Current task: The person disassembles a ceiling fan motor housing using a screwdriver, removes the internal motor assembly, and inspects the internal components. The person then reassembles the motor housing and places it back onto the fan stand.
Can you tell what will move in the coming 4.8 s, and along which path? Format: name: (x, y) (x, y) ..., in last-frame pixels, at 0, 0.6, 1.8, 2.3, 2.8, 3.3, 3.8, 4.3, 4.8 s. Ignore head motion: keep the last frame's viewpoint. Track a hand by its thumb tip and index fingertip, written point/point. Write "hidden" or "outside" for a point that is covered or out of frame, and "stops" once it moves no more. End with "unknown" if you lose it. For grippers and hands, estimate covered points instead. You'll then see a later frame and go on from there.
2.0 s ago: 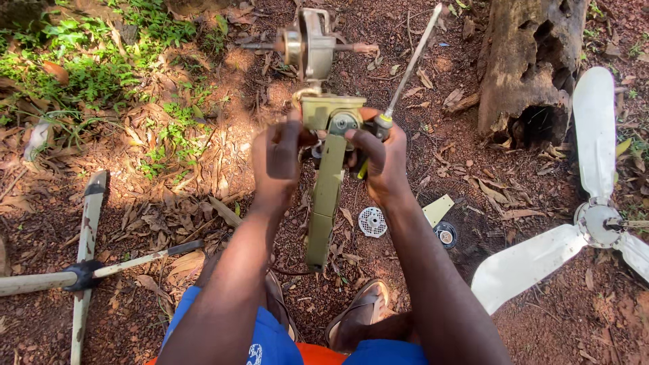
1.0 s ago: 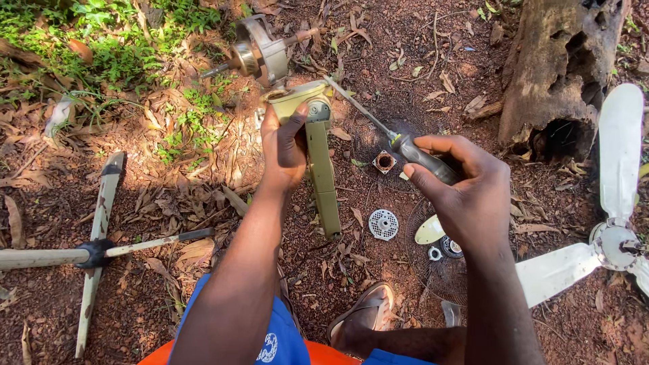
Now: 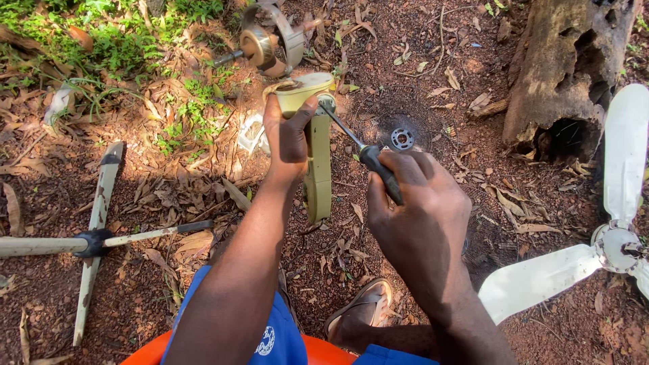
screwdriver with black and yellow handle: (365, 151) (373, 162) (425, 145) (426, 153) (426, 165) (390, 154) (386, 162) (397, 160) (454, 144)
fan motor assembly with olive-green housing arm: (312, 106) (324, 115) (341, 131) (360, 154) (353, 159) (353, 168) (363, 167) (371, 164) (372, 169)
left hand: (311, 99)/(299, 83) (332, 112)/(323, 97) (311, 112)/(351, 108) (334, 115)/(387, 126) (346, 114)/(386, 138) (368, 138)/(364, 140) (384, 145)/(378, 139) (384, 151)/(385, 132) (366, 138)/(378, 142)
right hand: (374, 174)/(384, 155) (378, 175)/(385, 162) (382, 152)/(381, 135) (381, 157)/(378, 150) (376, 166)/(379, 160) (373, 170)/(375, 157) (371, 173)/(381, 169) (381, 165)/(385, 164) (415, 147)/(449, 117)

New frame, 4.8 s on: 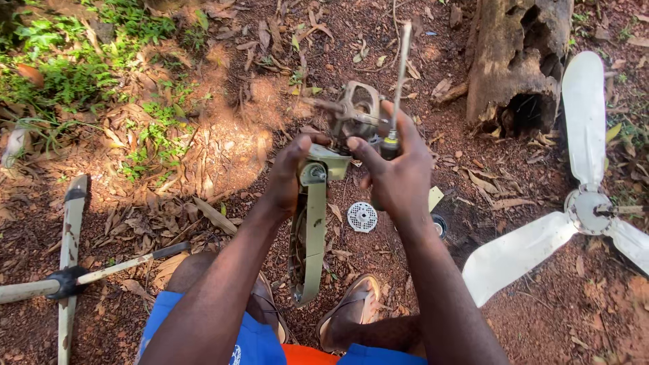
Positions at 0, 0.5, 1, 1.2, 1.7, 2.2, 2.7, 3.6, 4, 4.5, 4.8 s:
screwdriver with black and yellow handle: (391, 136) (387, 141) (375, 139) (380, 153) (333, 168) (353, 152) (338, 161) (332, 168) (343, 159) (348, 158) (349, 157)
fan motor assembly with olive-green housing arm: (318, 170) (334, 180) (330, 182) (319, 167) (309, 164) (309, 165) (304, 161) (281, 150) (279, 144) (299, 154) (299, 154)
small metal pivot bolt: hidden hidden hidden hidden (311, 167) (316, 166) (308, 166) (300, 161) (310, 158) (320, 152) (319, 154)
left hand: (307, 141)/(325, 143) (324, 156)/(349, 154) (321, 153)/(346, 152) (305, 143)/(328, 140) (294, 138)/(309, 136) (292, 135)/(313, 133) (288, 133)/(299, 127) (265, 129)/(270, 111) (267, 118)/(274, 114) (313, 145)/(305, 123) (310, 144)/(303, 122)
right hand: (353, 144)/(384, 110) (352, 150)/(380, 125) (346, 148)/(380, 113) (349, 142)/(364, 129) (309, 173)/(319, 166) (324, 169)/(330, 166) (312, 171)/(319, 168) (310, 172)/(307, 163) (319, 169)/(317, 140) (330, 163)/(328, 150) (329, 161)/(328, 151)

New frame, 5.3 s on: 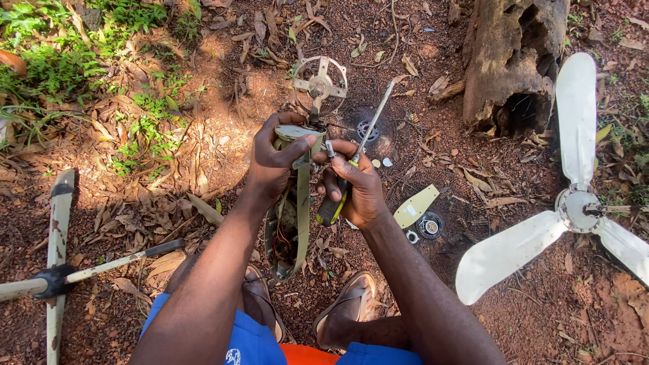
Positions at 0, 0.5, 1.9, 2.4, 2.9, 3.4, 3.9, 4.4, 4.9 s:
screwdriver with black and yellow handle: (355, 159) (361, 158) (433, 261) (427, 247) (479, 167) (364, 202) (389, 193) (379, 188) (425, 180)
fan motor assembly with olive-green housing arm: (301, 150) (305, 149) (408, 199) (397, 205) (372, 161) (274, 186) (300, 176) (317, 187) (350, 188)
small metal pivot bolt: (330, 149) (329, 151) (426, 250) hidden hidden hidden hidden hidden hidden
left hand: (312, 139)/(303, 119) (274, 116)/(305, 123) (414, 175)/(420, 183) (397, 179)/(410, 190) (363, 129)/(391, 135) (248, 145)/(298, 141) (283, 140)/(313, 131) (291, 141)/(329, 147) (333, 168)/(336, 163)
right hand: (340, 162)/(335, 147) (341, 159)/(337, 145) (427, 252)/(429, 247) (419, 239)/(422, 235) (472, 157)/(470, 150) (347, 186)/(337, 198) (371, 181)/(362, 169) (356, 182)/(359, 159) (390, 169)/(392, 167)

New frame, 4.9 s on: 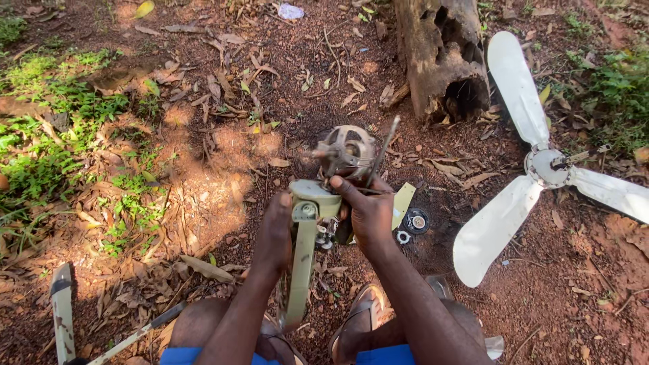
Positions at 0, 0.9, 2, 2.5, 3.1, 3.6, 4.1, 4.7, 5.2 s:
screwdriver with black and yellow handle: (369, 182) (384, 172) (379, 178) (372, 179) (366, 197) (349, 198) (341, 216) (334, 210) (335, 213)
fan motor assembly with olive-green housing arm: (309, 208) (326, 200) (328, 203) (304, 187) (332, 186) (310, 200) (300, 217) (301, 216) (306, 213)
left hand: (289, 195)/(296, 190) (345, 228)/(317, 192) (348, 235)/(315, 189) (323, 209)/(293, 182) (304, 201)/(318, 193) (291, 193)/(326, 200) (252, 178)/(323, 190) (280, 184)/(309, 192) (285, 186)/(310, 188)
right hand: (335, 182)/(339, 180) (355, 167)/(373, 168) (352, 171)/(378, 171) (337, 183)/(361, 167) (338, 188)/(335, 174) (340, 191)/(323, 188) (368, 184)/(310, 189) (316, 200)/(303, 205) (297, 224)/(315, 186)

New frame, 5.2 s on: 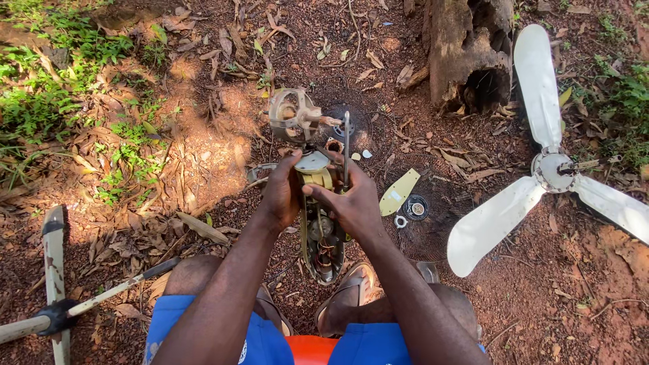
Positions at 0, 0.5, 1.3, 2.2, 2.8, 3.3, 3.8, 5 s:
screwdriver with black and yellow handle: (346, 184) (349, 184) (391, 163) (397, 163) (365, 171) (362, 173) (359, 175) (365, 173)
fan motor assembly with olive-green housing arm: (315, 180) (307, 178) (354, 161) (357, 159) (333, 172) (311, 177) (272, 187) (283, 183)
left hand: (297, 150)/(321, 155) (301, 157)/(291, 165) (311, 173)/(305, 187) (288, 154)/(305, 162) (262, 134)/(274, 130) (287, 155)/(274, 140) (233, 136)/(280, 124) (275, 124)/(281, 137)
right hand: (306, 189)/(328, 154) (321, 179)/(322, 168) (358, 157)/(367, 140) (362, 162)/(372, 136) (329, 175)/(346, 147) (303, 187)/(325, 163) (341, 159)/(331, 151) (367, 163)/(360, 161)

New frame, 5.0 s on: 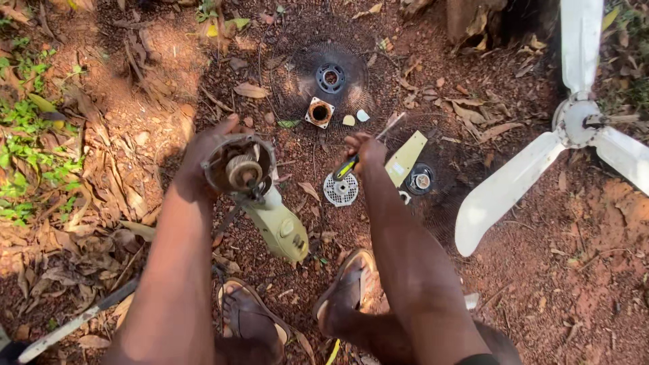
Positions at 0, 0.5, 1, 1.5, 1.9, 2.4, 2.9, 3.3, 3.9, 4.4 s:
screwdriver with black and yellow handle: (363, 152) (329, 134) (336, 155) (398, 246) (326, 320) (312, 343) (426, 343) (385, 257) (407, 275) (395, 235)
fan motor assembly with olive-green housing arm: (260, 203) (256, 197) (247, 186) (231, 258) (253, 287) (232, 314) (252, 304) (246, 271) (250, 268) (252, 271)
square stator with copper windings: (319, 113) (321, 115) (317, 133) (382, 241) (325, 306) (318, 328) (340, 345) (337, 252) (342, 259) (363, 221)
left hand: (234, 115)/(246, 133) (235, 121)/(246, 139) (216, 112)/(230, 131) (138, 127)/(167, 159) (193, 221)/(226, 232) (107, 275)/(181, 209) (137, 254)/(187, 211) (186, 206)/(202, 190) (197, 202)/(208, 190) (204, 205)/(211, 190)
right hand: (364, 139)/(356, 136) (321, 123)/(324, 130) (334, 135)/(330, 139) (401, 202)/(364, 223) (344, 274)/(296, 300) (335, 299)/(282, 284) (345, 334)/(326, 297) (347, 244)/(324, 235) (370, 260)/(349, 232) (364, 227)/(362, 225)

